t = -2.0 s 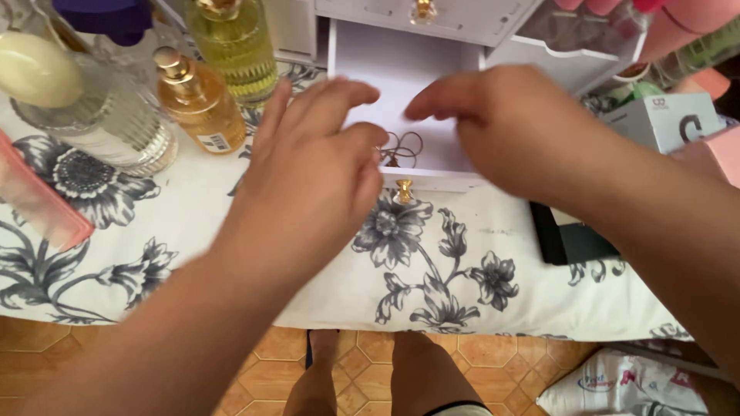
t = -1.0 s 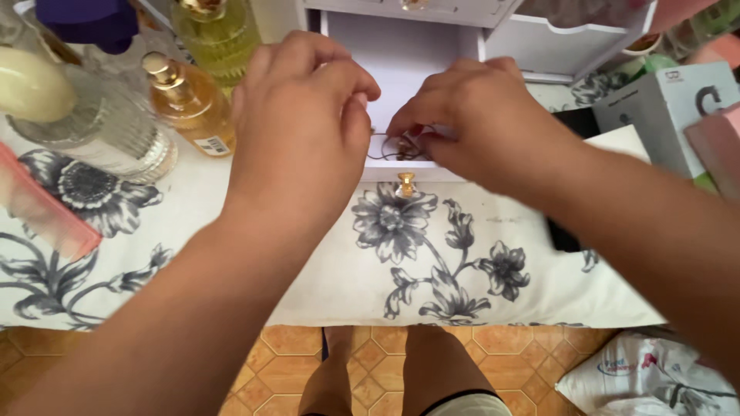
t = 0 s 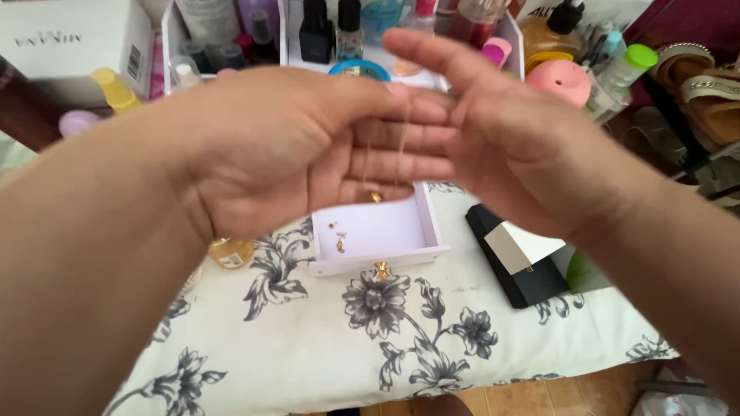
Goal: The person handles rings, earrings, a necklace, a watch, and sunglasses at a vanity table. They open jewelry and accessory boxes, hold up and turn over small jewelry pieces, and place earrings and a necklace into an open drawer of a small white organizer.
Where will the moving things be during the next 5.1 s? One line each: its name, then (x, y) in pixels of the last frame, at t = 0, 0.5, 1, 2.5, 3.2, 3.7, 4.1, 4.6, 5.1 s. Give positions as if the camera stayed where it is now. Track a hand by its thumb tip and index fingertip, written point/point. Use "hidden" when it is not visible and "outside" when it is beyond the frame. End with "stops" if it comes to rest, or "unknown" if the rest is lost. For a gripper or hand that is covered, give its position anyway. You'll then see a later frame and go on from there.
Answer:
thin gold pendant necklace: (387, 162) (392, 142) (404, 144) (348, 96) (402, 118) (394, 187) (411, 224) (385, 216) (385, 216)
left hand: (397, 94)/(436, 121) (340, 90)/(361, 45) (372, 70)/(419, 67) (329, 48)/(368, 49) (402, 99)/(426, 124) (384, 183)/(387, 196) (394, 220)/(390, 230) (334, 196)/(355, 181) (306, 242)/(327, 222)
right hand: (446, 114)/(386, 42) (411, 158)/(388, 185) (496, 55)/(466, 91) (549, 72)/(529, 60) (429, 70)/(408, 71) (405, 187)/(400, 183) (424, 194)/(414, 186) (442, 203)/(420, 196) (402, 211)/(362, 210)

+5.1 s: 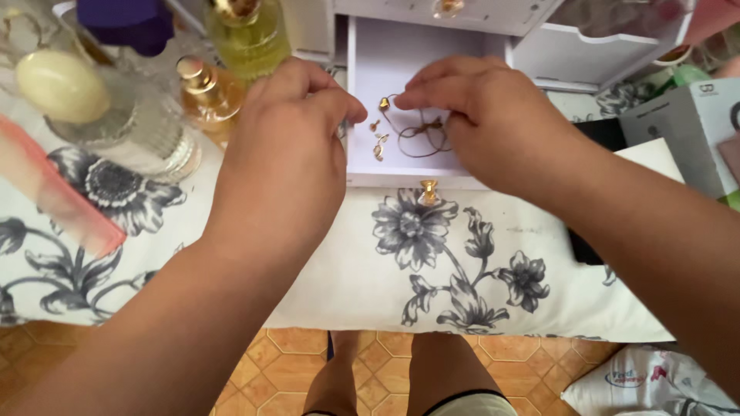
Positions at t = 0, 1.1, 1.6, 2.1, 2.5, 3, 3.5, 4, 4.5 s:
thin gold pendant necklace: (416, 129) (409, 138) (394, 149) (394, 158) (411, 169) stops
small white ring box: (653, 164) (653, 164) (653, 164) (653, 164) (653, 164) (653, 164) (683, 205) outside hidden
left hand: (320, 139)/(354, 118) (327, 160)/(356, 130) (326, 162)/(354, 126) (334, 157)/(353, 129) (340, 187)/(352, 140) (539, 210)/(567, 132) (606, 239)/(625, 135) outside unknown
right hand: (452, 125)/(399, 113) (457, 132)/(407, 112) (424, 137)/(372, 117) (444, 150)/(405, 144) (471, 187)/(435, 159) (610, 213)/(599, 154) outside outside unknown

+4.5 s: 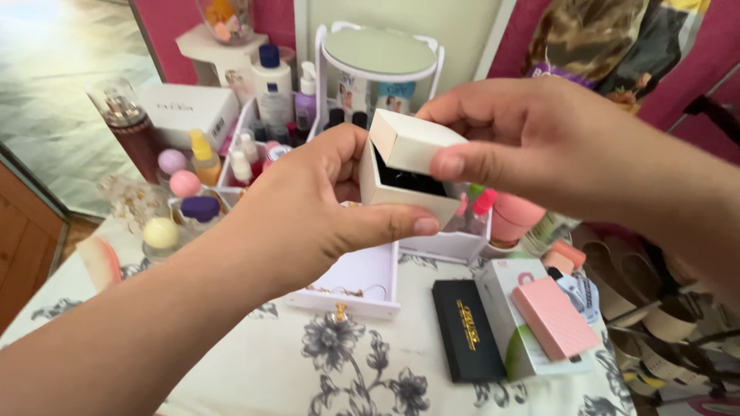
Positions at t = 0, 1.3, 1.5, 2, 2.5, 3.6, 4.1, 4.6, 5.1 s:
small white ring box: (410, 168) (406, 99) (399, 101) (357, 149) (377, 54) (345, 14) (334, 10) (329, 16) (331, 27)
left hand: (427, 227)/(399, 171) (398, 199)/(408, 119) (389, 198)/(403, 118) (369, 225)/(376, 164) (377, 100)/(394, 74) (364, 76)/(384, 62) (349, 42)/(381, 52) (362, 67)/(378, 60) (357, 97)/(372, 77)
right hand: (445, 167)/(414, 144) (496, 29)/(511, 111) (480, 43)/(481, 102) (412, 128)/(409, 136) outside/(427, 57) outside/(387, 22) outside/(380, 15) outside/(374, 24) outside/(388, 35)

